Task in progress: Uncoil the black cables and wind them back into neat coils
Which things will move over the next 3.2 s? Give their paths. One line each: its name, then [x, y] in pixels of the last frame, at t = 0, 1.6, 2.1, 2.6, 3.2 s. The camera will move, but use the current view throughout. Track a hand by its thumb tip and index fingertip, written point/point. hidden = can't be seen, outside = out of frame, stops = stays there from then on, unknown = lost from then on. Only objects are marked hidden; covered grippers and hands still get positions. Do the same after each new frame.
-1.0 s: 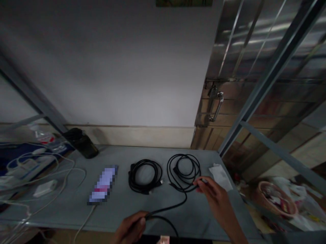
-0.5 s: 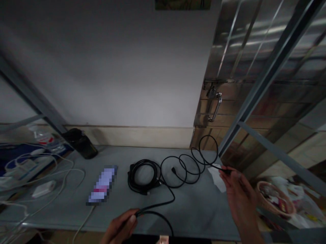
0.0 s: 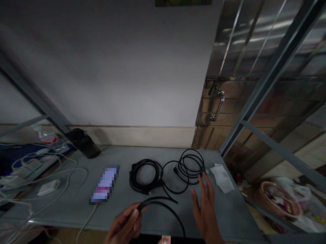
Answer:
thick black HDMI cable: [162, 202] [239, 230] [183, 201] [188, 202] [171, 200]
left hand: [138, 212]/[140, 208] [172, 199]/[173, 198] unknown

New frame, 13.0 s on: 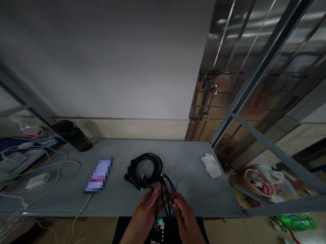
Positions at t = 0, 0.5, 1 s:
thin black cable: [166, 193] [163, 179] [146, 158]
left hand: [158, 189]/[162, 184] [156, 182]/[160, 176] [148, 177]/[158, 166]
right hand: [175, 205]/[167, 198] [163, 208]/[155, 203] [166, 193]/[164, 183]

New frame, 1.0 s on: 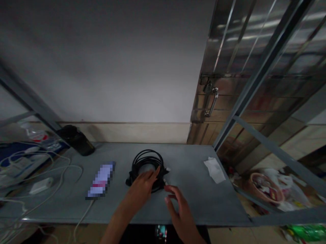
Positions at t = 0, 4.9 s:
bundle of coiled black cables: [147, 176] [161, 178]
left hand: [150, 182]/[160, 171] [143, 181]/[140, 171]

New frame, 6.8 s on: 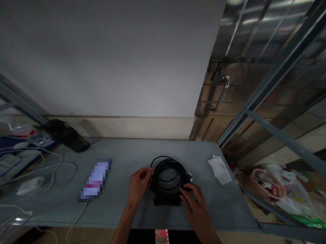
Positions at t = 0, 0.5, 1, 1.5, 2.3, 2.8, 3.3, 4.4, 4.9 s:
thin black cable: [166, 169] [167, 170] [169, 169] [169, 169] [176, 163] [181, 159] [211, 148] [175, 214] [178, 217]
bundle of coiled black cables: [169, 183] [168, 184] [169, 185] [169, 185] [176, 171] [180, 167] stops
left hand: [154, 168]/[151, 176] [146, 183]/[144, 175] [131, 192]/[130, 186] [133, 193]/[133, 187] [134, 193]/[134, 187] [137, 194]/[136, 188] [138, 197]/[137, 190] [55, 226]/[64, 214] [68, 223]/[80, 210]
right hand: [184, 196]/[179, 189] [182, 198]/[179, 186] [185, 198]/[188, 185] [185, 198]/[188, 185] [168, 186]/[173, 176] [177, 172]/[180, 171] [227, 162]/[219, 172] unknown

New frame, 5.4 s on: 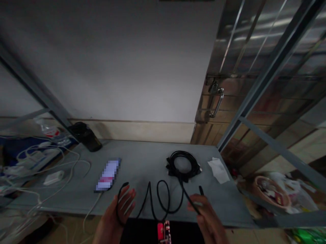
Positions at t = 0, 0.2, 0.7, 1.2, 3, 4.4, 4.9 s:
thick black HDMI cable: hidden hidden hidden hidden [174, 185] [182, 187] [180, 187]
thin black cable: [163, 198] [153, 195] [148, 183] [147, 174] [141, 168] stops
left hand: [120, 195]/[125, 188] [132, 188]/[141, 183] [143, 178]/[146, 169] [138, 171]/[135, 170] [158, 208]/[159, 188] [103, 192]/[108, 186] [95, 194]/[104, 189]
right hand: [201, 215]/[189, 209] [167, 212]/[158, 209] [149, 206]/[148, 196] [144, 195]/[146, 190] [183, 195]/[180, 187] unknown

